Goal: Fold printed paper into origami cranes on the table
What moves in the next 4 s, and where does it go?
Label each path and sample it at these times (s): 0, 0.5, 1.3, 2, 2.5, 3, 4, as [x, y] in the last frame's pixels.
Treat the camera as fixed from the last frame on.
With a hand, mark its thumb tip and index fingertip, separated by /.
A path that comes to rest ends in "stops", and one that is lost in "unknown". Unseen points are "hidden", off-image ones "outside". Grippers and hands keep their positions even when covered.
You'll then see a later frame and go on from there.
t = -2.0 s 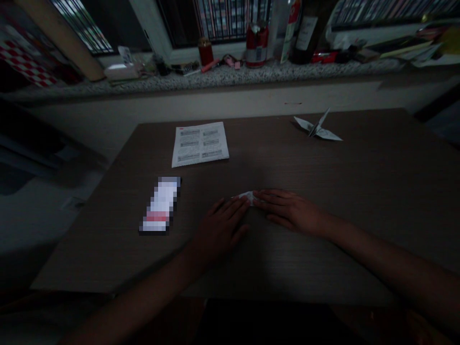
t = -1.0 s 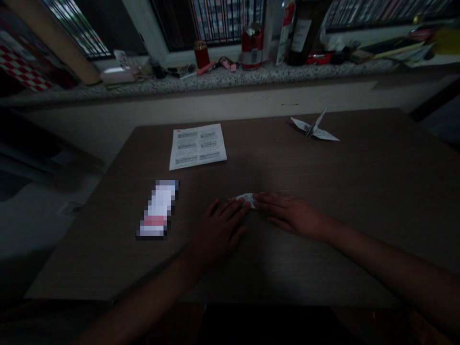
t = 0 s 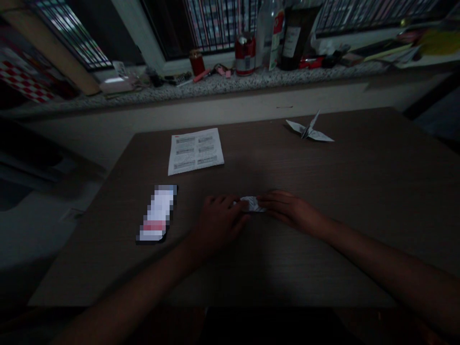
printed paper origami crane: [252, 204] [254, 201] [253, 194] [258, 207] [269, 220] [273, 223] [278, 226]
left hand: [247, 217]/[249, 205] [251, 209]/[251, 196] [253, 198]/[243, 196] [254, 196]/[250, 197] [248, 191]/[249, 188] [251, 196]/[249, 192] [251, 202]/[251, 198]
right hand: [268, 213]/[255, 207] [269, 208]/[259, 198] [261, 195]/[261, 194] [257, 199]/[258, 202] [256, 203]/[258, 206] [257, 205]/[259, 210] [257, 208]/[259, 211]

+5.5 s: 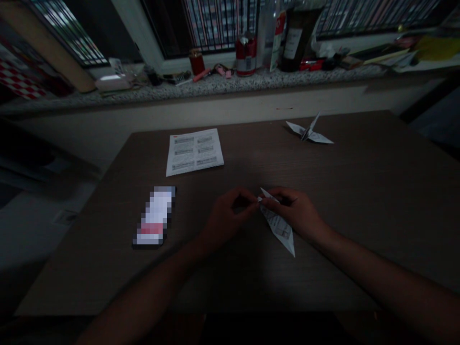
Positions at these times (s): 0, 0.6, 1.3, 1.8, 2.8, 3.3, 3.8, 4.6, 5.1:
printed paper origami crane: [277, 222] [276, 223] [277, 223] [273, 222] [266, 208] [266, 206] [259, 203] [254, 192] [257, 191]
left hand: [259, 205]/[255, 203] [259, 203]/[253, 199] [262, 203]/[259, 204] [258, 202]/[255, 201] [249, 191]/[246, 196] [259, 202]/[254, 201] [259, 203]/[257, 203] [251, 194]/[247, 198] [250, 200]/[252, 189]

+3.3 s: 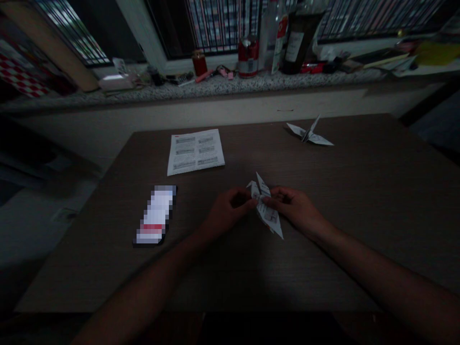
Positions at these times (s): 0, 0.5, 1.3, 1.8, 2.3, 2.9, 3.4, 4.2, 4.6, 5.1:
printed paper origami crane: [266, 206] [260, 203] [254, 192] [257, 191] [261, 198] [259, 200] [260, 198] [260, 197] [259, 200] [266, 215]
left hand: [259, 202]/[254, 201] [259, 203]/[258, 203] [251, 194]/[247, 198] [250, 200]/[252, 189] [252, 195]/[250, 198] [249, 194]/[248, 199] [246, 194]/[245, 199] [245, 193]/[244, 197] [244, 192]/[243, 192] [251, 202]/[252, 202]
right hand: [261, 199]/[265, 201] [260, 201]/[261, 203] [262, 198]/[266, 201] [265, 194]/[265, 198] [267, 196]/[266, 199] [266, 194]/[271, 202] [269, 193]/[273, 201] [271, 192]/[275, 200] [271, 193]/[271, 192] [272, 206]/[265, 200]

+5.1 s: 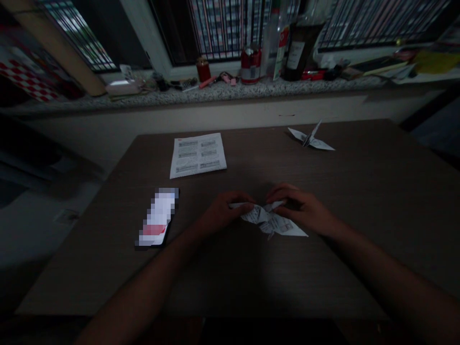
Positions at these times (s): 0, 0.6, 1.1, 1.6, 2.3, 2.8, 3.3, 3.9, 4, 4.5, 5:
printed paper origami crane: [267, 218] [269, 197] [304, 166] [318, 162] [320, 161] [320, 162] [329, 159] [340, 154] [336, 151] [333, 148] [333, 148]
left hand: [253, 206]/[254, 206] [240, 197]/[243, 190] [243, 203]/[246, 195] stops
right hand: [273, 210]/[267, 204] [279, 192]/[281, 190] [314, 164]/[318, 166] [328, 161]/[333, 162] [347, 169]/[350, 169] [331, 163]/[340, 156] unknown

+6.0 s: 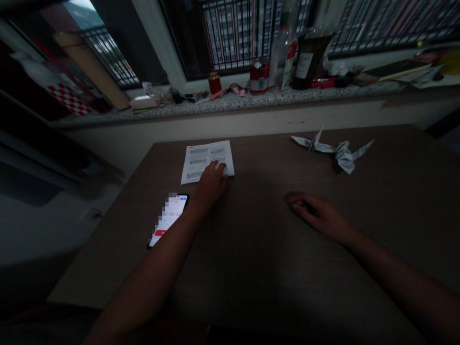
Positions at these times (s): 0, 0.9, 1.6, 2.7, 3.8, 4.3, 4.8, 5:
printed paper sheet: [208, 161] [209, 160] [270, 198] [271, 212] [265, 204] [266, 208] stops
left hand: [226, 175]/[226, 166] [222, 172]/[221, 175] [253, 230]/[258, 231] [260, 251]/[269, 215] [247, 233]/[257, 223] [244, 209]/[246, 204] [245, 210]/[246, 198] [245, 210]/[246, 198]
right hand: [294, 207]/[288, 203] [294, 206]/[288, 203] [308, 198]/[302, 198] [283, 222]/[270, 204] [299, 228]/[290, 223] [297, 208]/[299, 209] [291, 204]/[297, 203] [291, 206]/[296, 199]

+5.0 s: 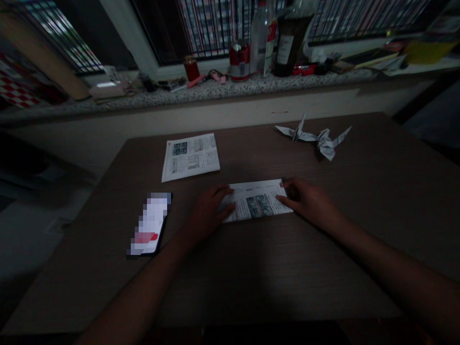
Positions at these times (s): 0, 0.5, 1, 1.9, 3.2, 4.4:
printed paper sheet: [257, 201] [256, 202] [256, 205] [256, 208] [255, 208] [248, 237]
left hand: [233, 205]/[234, 193] [233, 204]/[234, 192] [233, 206]/[237, 198] [236, 210]/[235, 192] [235, 207]/[235, 193] [253, 212]/[254, 213]
right hand: [278, 196]/[282, 189] [279, 198]/[275, 183] [277, 198]/[273, 193] [274, 199]/[270, 188] [273, 197]/[272, 191] [266, 206]/[268, 205]

